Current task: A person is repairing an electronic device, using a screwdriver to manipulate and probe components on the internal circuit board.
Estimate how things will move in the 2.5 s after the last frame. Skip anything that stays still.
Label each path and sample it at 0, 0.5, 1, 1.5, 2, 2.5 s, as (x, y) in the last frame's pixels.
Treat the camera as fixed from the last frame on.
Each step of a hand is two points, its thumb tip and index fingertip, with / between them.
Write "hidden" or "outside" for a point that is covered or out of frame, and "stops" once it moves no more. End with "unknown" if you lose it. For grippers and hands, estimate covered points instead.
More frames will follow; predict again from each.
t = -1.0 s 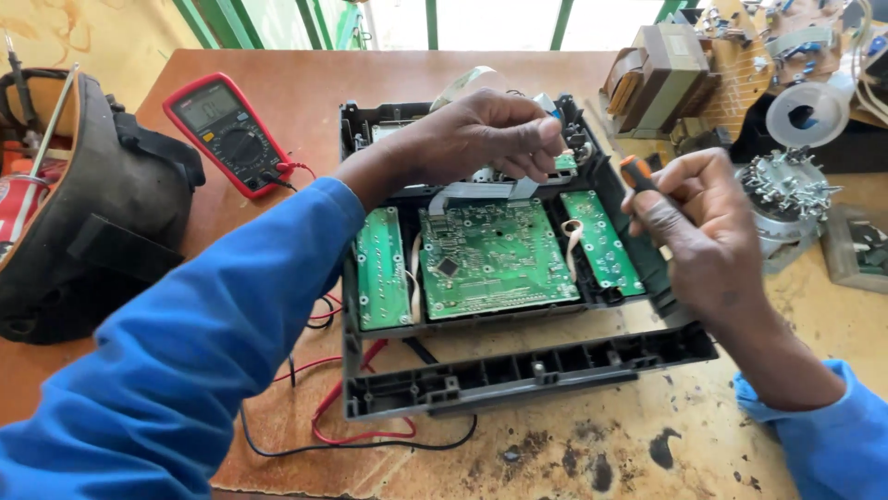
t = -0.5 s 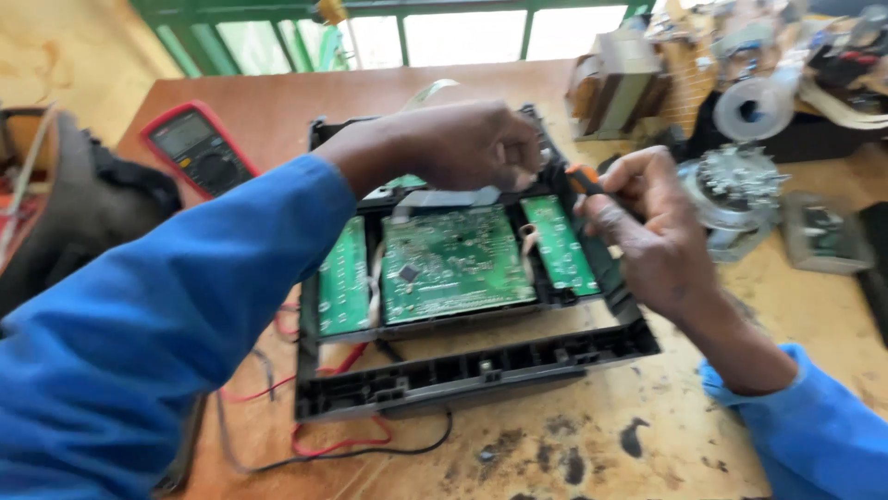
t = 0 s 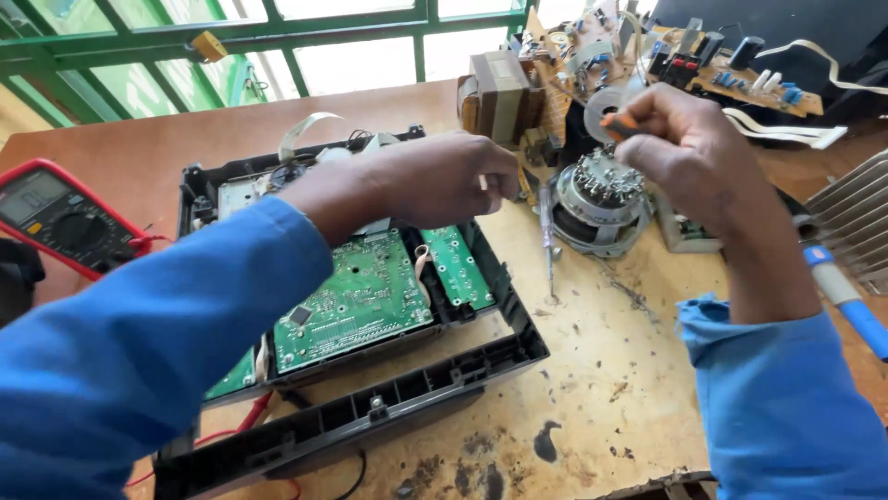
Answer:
orange and black screwdriver: (619, 125) (656, 142) (660, 130) (645, 128) (520, 158) (404, 170)
left hand: (494, 194)/(505, 206) (577, 205)/(619, 173) (577, 215)/(618, 153) (459, 179)/(476, 82) (352, 250)/(372, 195) (350, 305)/(342, 298)
right hand: (621, 150)/(620, 138) (636, 163)/(640, 169) (637, 151)/(644, 154) (622, 142)/(627, 155) (479, 191)/(503, 192) (388, 211)/(389, 205)

